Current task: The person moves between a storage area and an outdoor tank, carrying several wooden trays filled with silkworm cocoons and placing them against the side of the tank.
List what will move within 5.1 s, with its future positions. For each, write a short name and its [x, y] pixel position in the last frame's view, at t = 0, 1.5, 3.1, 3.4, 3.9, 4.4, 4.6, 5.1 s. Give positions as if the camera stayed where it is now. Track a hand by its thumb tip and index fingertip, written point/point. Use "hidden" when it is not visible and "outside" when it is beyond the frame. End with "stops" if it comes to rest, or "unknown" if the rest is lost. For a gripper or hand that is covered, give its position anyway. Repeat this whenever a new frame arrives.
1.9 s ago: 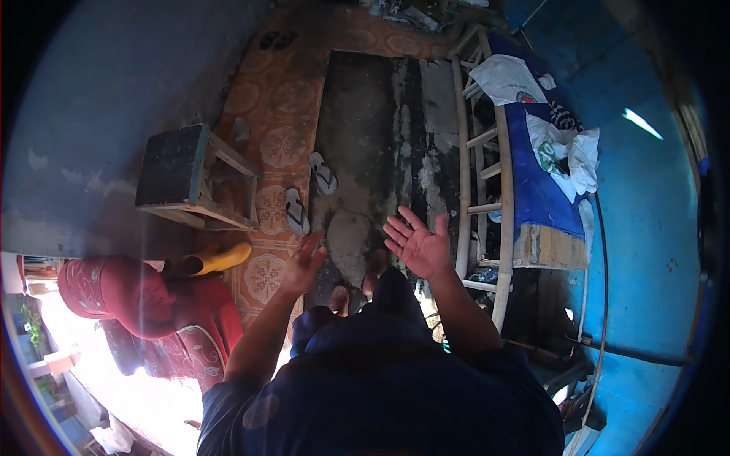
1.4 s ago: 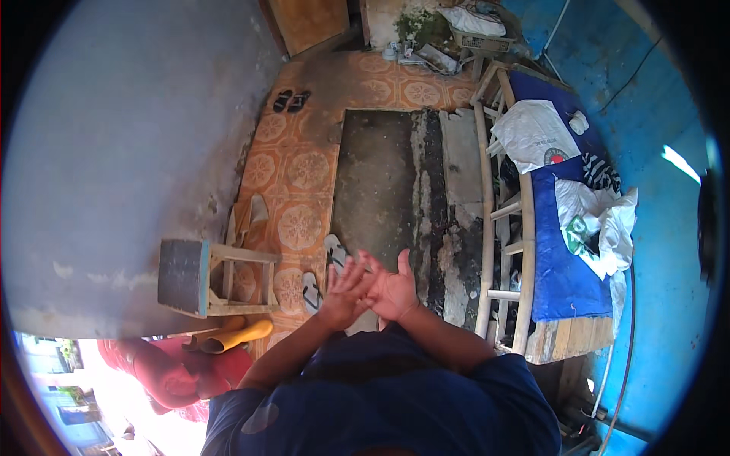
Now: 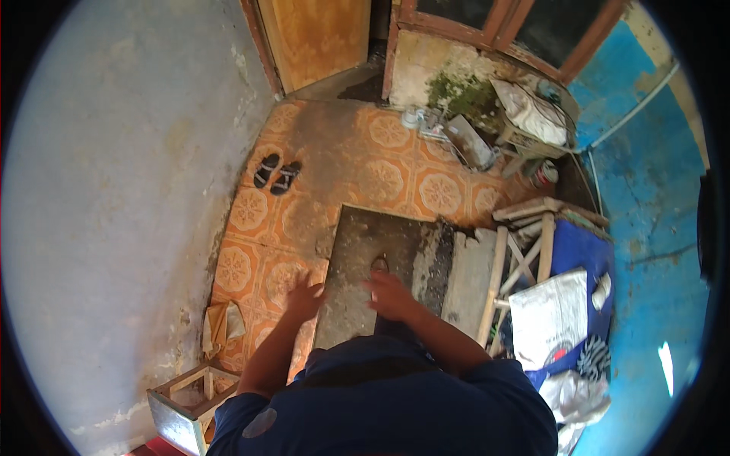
left hand: [327, 294]/[323, 283] [272, 127]/[270, 137] [317, 2]/outside outside outside outside outside outside
right hand: [369, 301]/[366, 280] [394, 130]/[400, 137] [381, 66]/[383, 69] [399, 54]/[396, 62] [419, 66]/[414, 69] [456, 46]/[455, 46] [459, 41]/[458, 41] [480, 30]/[480, 32]

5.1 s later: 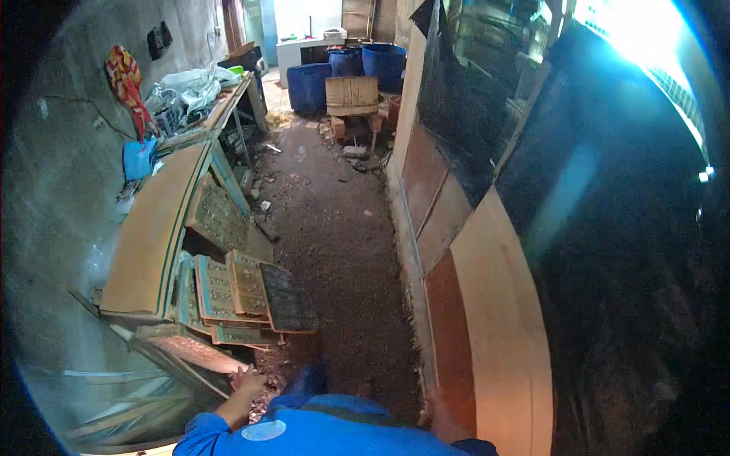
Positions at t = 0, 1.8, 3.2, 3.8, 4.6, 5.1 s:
bundle of brown wooden trays: [226, 222] [226, 222] [226, 222] [220, 222] [246, 179] [278, 199]
left hand: [268, 382]/[257, 368] [238, 246]/[221, 250] [208, 222]/[183, 218] [222, 218]/[208, 219] [252, 167]/[233, 176] [285, 178]/[271, 195]
right hand: [428, 387]/[427, 388] [360, 206]/[363, 209] [292, 173]/[296, 176] [300, 176]/[304, 179] [289, 171]/[291, 173] [262, 189]/[265, 190]

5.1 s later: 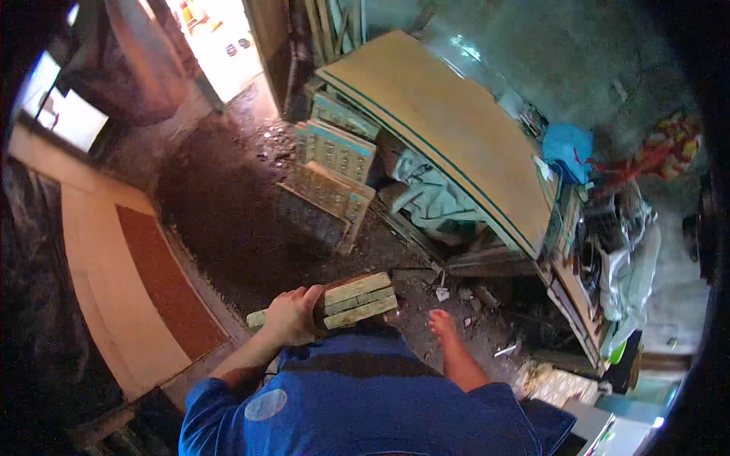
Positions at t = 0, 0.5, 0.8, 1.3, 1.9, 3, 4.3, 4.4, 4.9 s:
bundle of brown wooden trays: [331, 303] [253, 313] [247, 353] [273, 373] [270, 363] [285, 393] [219, 331] [211, 323] [181, 282]
pair of wooden trays, one black-backed: [313, 218] [313, 218] [313, 218] [305, 216] [303, 226] [307, 220] [313, 213] [303, 209] [260, 169]
left hand: [328, 331]/[320, 295] [256, 345]/[230, 318] [258, 379]/[229, 367] [278, 398]/[251, 394] [282, 403]/[251, 401] [293, 422]/[254, 425] [217, 345]/[196, 350] [206, 335]/[186, 340] [173, 287]/[152, 293]
right hand: [432, 310]/[430, 312] [352, 258]/[360, 250] [339, 243]/[345, 231] [333, 234]/[342, 218] [316, 239]/[320, 235] [332, 226]/[335, 220] [363, 229]/[366, 224] [353, 221]/[356, 215] [295, 178]/[300, 171]

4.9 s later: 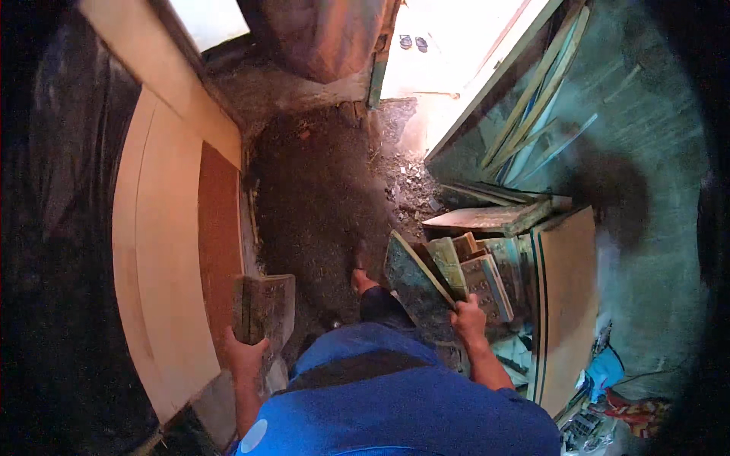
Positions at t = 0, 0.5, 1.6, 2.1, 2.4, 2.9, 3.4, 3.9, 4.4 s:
bundle of brown wooden trays: [262, 316] [264, 223] [352, 61] [393, 45] [409, 36] [414, 21] [401, 9] outside outside
pair of wooden trays, one black-backed: [427, 279] [425, 205] [449, 69] [457, 52] [459, 66] [461, 63] [459, 39] [444, 23] [436, 11]
left hand: [266, 341]/[229, 323] [258, 249]/[227, 232] [345, 74]/[331, 59] [388, 53]/[378, 38] [402, 42]/[394, 29] [413, 27]/[400, 19] [409, 15]/[391, 10] outside outside
right hand: [450, 312]/[457, 309] [439, 237]/[447, 237] [469, 82]/[478, 86] [465, 67]/[471, 72] [465, 80]/[471, 85] [473, 74]/[480, 77] [472, 44]/[478, 45] [456, 28]/[461, 29] [447, 13]/[452, 13]

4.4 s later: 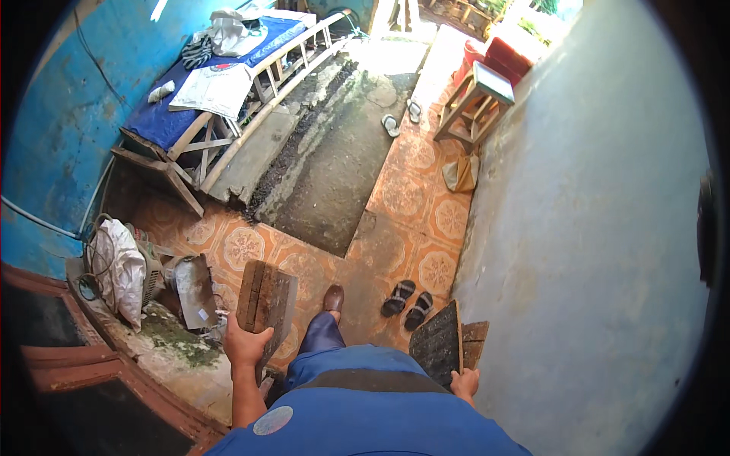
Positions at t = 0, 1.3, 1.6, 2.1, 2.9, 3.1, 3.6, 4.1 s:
bundle of brown wooden trays: [265, 308] [307, 95] [319, 68] [340, 30] [372, 9] [377, 7] outside outside
pair of wooden trays, one black-backed: [447, 344] [444, 172] [441, 152] [425, 116] [435, 71] [437, 63] [437, 54] [437, 36]
left hand: [268, 330]/[239, 313] [302, 102]/[282, 94] [320, 74]/[301, 69] [340, 34]/[326, 27] [372, 11]/[362, 7] [377, 9]/[369, 5] outside outside
right hand: [452, 372]/[462, 373] [454, 188]/[461, 192] [451, 167]/[460, 171] [429, 126]/[435, 129] [438, 75]/[443, 77] [440, 66]/[445, 69] [438, 56]/[442, 59] [444, 38]/[447, 40]

